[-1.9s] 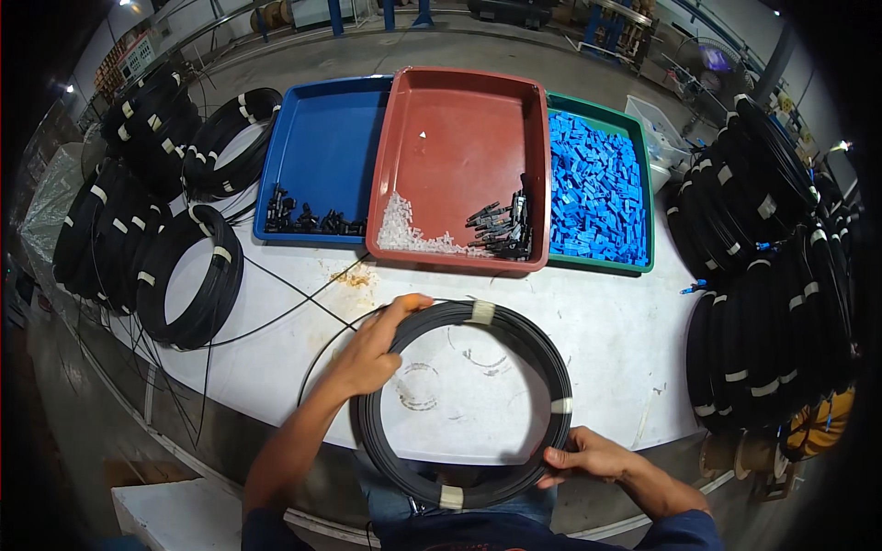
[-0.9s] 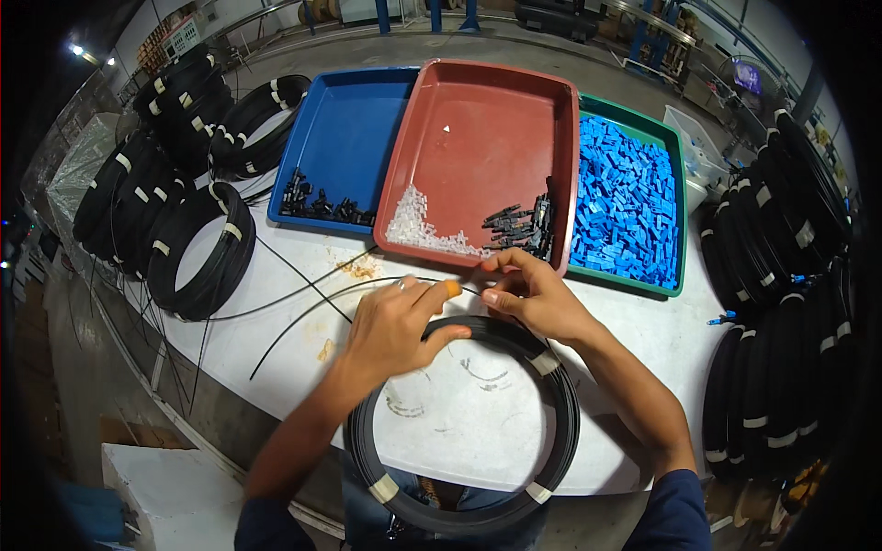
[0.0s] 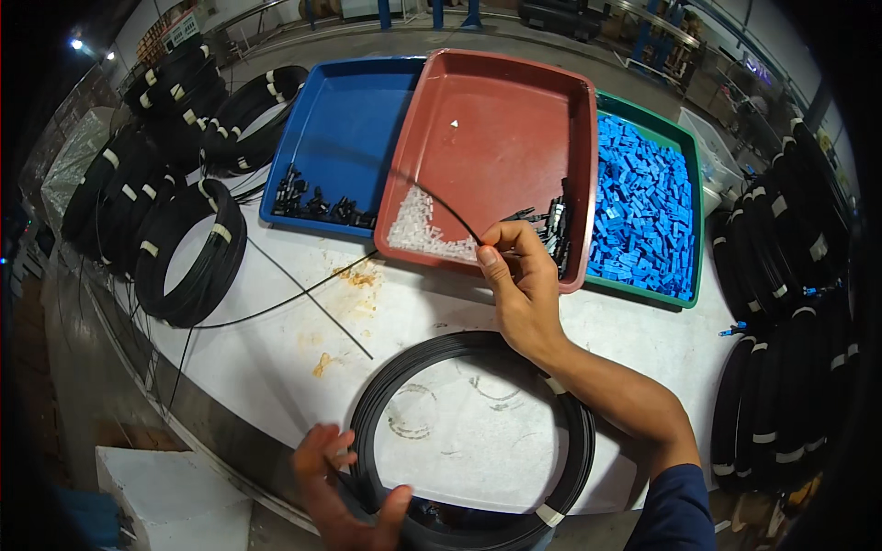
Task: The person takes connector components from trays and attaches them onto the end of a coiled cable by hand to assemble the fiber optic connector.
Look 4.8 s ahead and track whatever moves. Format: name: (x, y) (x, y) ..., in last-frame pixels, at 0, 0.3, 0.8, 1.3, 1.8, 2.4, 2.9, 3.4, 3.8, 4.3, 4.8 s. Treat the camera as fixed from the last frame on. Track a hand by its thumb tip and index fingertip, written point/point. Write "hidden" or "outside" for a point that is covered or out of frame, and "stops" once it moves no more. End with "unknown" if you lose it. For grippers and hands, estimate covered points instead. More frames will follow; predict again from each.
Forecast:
black cable coil with tape bands: (471, 441) (477, 434) (472, 443) (467, 438) (473, 431) (482, 430) (479, 433) (473, 426) (470, 423) stops
left hand: (408, 489)/(327, 430) (420, 468)/(366, 401) (366, 440)/(370, 380) (430, 351)/(495, 335) (533, 323)/(603, 291) (378, 314)/(387, 295) (288, 203)/(291, 193) (288, 160)/(295, 149) (292, 184)/(295, 173) (282, 169)/(288, 158) (284, 200)/(292, 180)
right hand: (480, 247)/(483, 245) (471, 248)/(474, 243) (463, 113)/(467, 100) (423, 149)/(461, 105) (533, 153)/(534, 127) (480, 292)/(487, 287) (478, 329)/(488, 320) (488, 326)/(505, 321) (486, 329)/(504, 325) (484, 331)/(500, 327) (481, 331)/(494, 327)

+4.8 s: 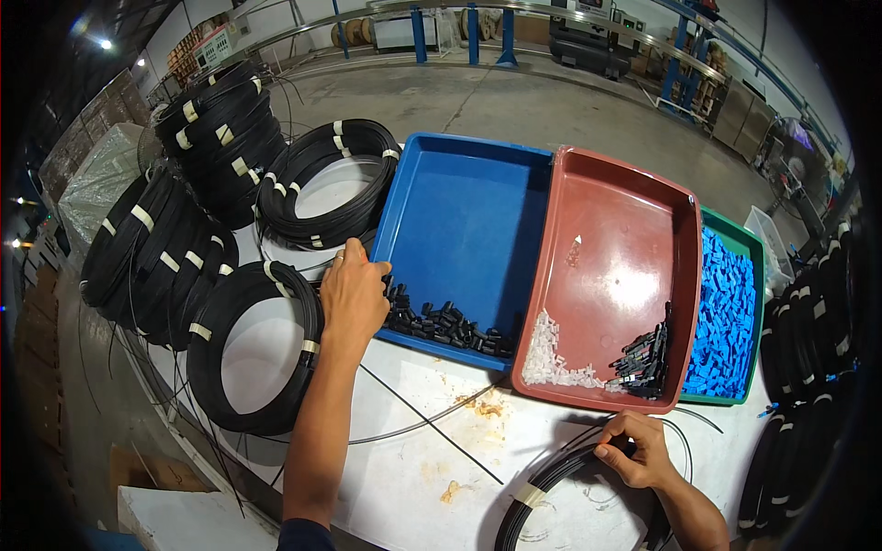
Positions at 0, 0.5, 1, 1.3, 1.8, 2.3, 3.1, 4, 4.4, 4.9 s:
black cable coil with tape bands: (582, 523) (582, 523) (585, 524) (591, 526) (583, 522) (592, 528) (594, 527) (597, 527) (600, 529) (594, 525)
small black connector boot: hidden hidden hidden (417, 283) (613, 398) (620, 417) (622, 422) (634, 438) (630, 447) (629, 447)
left hand: (374, 293)/(383, 271) (383, 283)/(393, 266) (388, 286)/(387, 277) (429, 289)/(422, 280) (614, 403)/(613, 392) (610, 421)/(616, 411) (614, 427)/(623, 419) (624, 445)/(626, 439) (617, 448)/(621, 442) (622, 387)/(623, 374)
right hand: (595, 450)/(605, 445) (595, 451)/(605, 445) (592, 453)/(601, 447) (586, 445)/(593, 439) (652, 414)/(653, 415) (660, 428)/(662, 424) (655, 436)/(657, 434) (647, 439)/(651, 438) (632, 454)/(644, 440) (631, 452)/(634, 445)

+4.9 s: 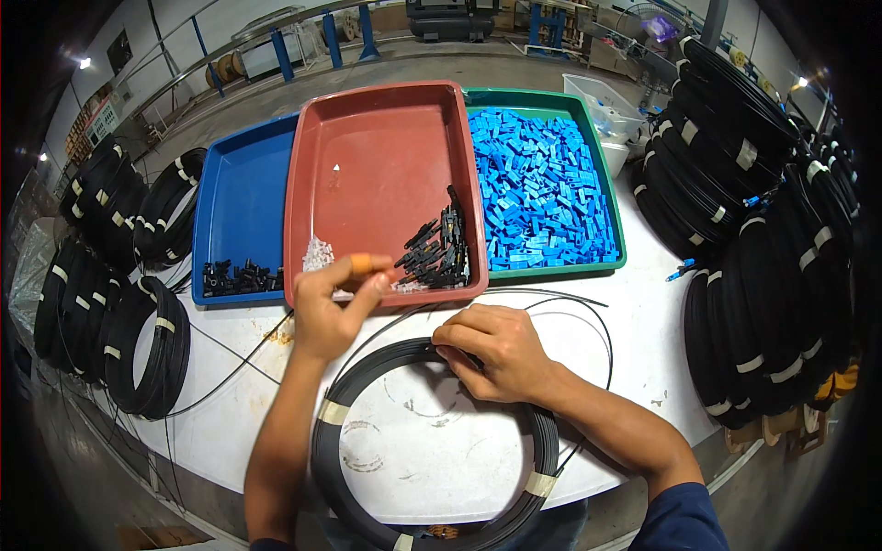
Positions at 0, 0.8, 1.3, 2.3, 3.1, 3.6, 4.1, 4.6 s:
long black connector body: hidden (420, 244) (405, 252) (403, 306) (409, 315) (412, 312) (408, 333) (414, 339)
left hand: (384, 278)/(387, 266) (419, 261)/(423, 235) (395, 259)/(402, 240) (420, 322)/(399, 302) (414, 327)/(426, 300) (414, 323)/(412, 299) (414, 338)/(414, 324) (422, 347)/(419, 328)
right hand: (448, 353)/(441, 342) (457, 377)/(443, 354) (457, 374)/(446, 355) (454, 344)/(437, 330) (455, 337)/(447, 327) (455, 341)/(448, 329) (458, 337)/(451, 325) (448, 344)/(448, 334)

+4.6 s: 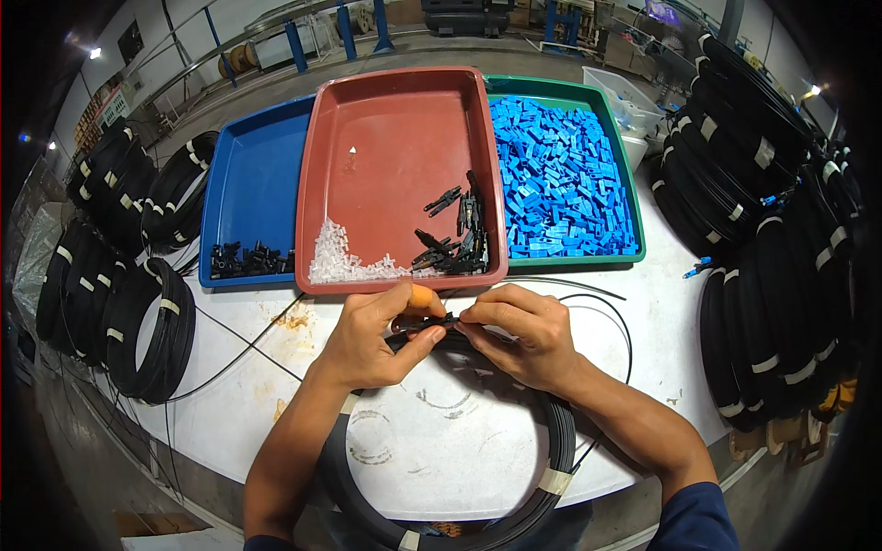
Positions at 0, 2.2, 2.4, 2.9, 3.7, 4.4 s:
small black connector boot: hidden (462, 331) (480, 311) (474, 314) (463, 319) (464, 325)
right hand: (465, 330)/(466, 318) (457, 335)/(460, 331) (473, 326)/(466, 298) (471, 330)/(463, 315) stops

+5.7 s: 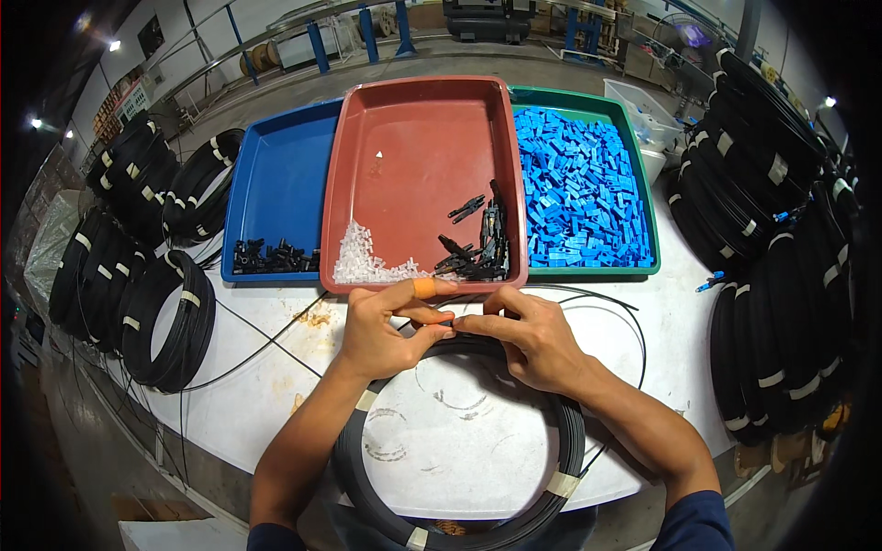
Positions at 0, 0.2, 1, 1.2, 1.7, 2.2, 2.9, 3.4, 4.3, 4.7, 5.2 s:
long black connector body: (444, 324) (446, 323) (454, 329) (456, 329) (463, 335) (461, 335) (458, 335) (464, 320) (464, 315) (465, 317) (465, 331)
small translucent white cap: hidden hidden hidden hidden hidden hidden (413, 260) (428, 253) (445, 313) (447, 317) (445, 339)
left hand: (448, 331)/(450, 288) (449, 329)/(449, 288) (370, 254)/(371, 234) (377, 265)/(381, 247) (399, 260)/(396, 253) (403, 269)/(403, 261) (403, 260)/(405, 255) (425, 259)/(424, 246) (440, 322)/(437, 311) (441, 328)/(440, 314) (455, 348)/(452, 311)
right hand: (498, 343)/(461, 324) (497, 340)/(461, 319) (486, 333)/(473, 317) (488, 333)/(476, 320) (492, 337)/(482, 325) (492, 337)/(484, 324) (490, 336)/(482, 326) (494, 329)/(484, 314) (499, 324)/(487, 310) (498, 328)/(488, 313) (506, 327)/(490, 317)

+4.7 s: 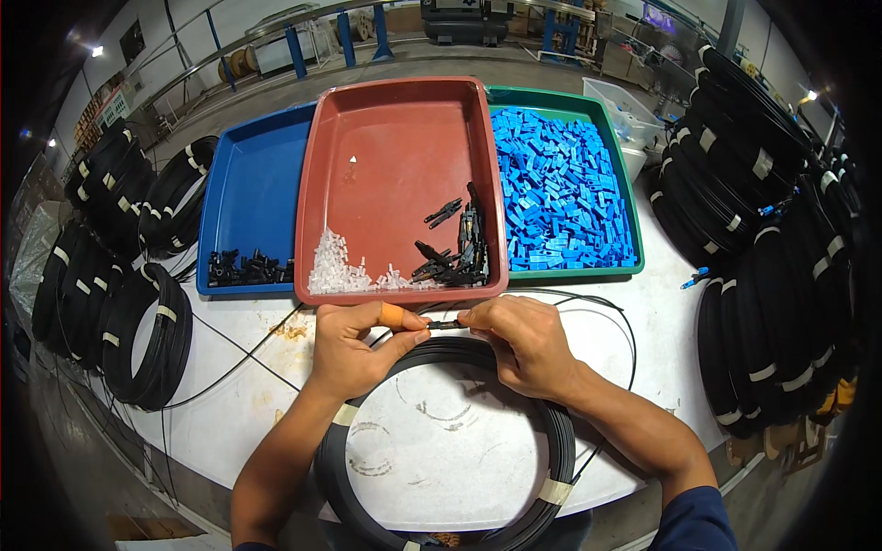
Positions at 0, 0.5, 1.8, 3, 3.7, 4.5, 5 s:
black cable coil with tape bands: (445, 448) (443, 451) (455, 447) (465, 430) (469, 428) (448, 445) (443, 456)
long black connector body: (444, 325) (444, 340) (436, 321) (424, 341) (425, 339) (429, 337) (435, 325)
small translucent white cap: (425, 326) (424, 349) (414, 318) hidden hidden hidden (414, 328)
blue connector housing: hidden hidden hidden hidden hidden (585, 225) (397, 315)
left hand: (419, 337)/(417, 323) (434, 358)/(430, 319) (403, 322)/(382, 259) (576, 224)/(598, 226) (598, 237)/(616, 234) (561, 235)/(588, 219) (406, 319)/(386, 307)
right hand: (478, 335)/(467, 321) (486, 333)/(469, 324) (456, 325)/(445, 318) (447, 340)/(436, 333) (447, 340)/(435, 333) (452, 336)/(441, 328) (463, 330)/(453, 316)

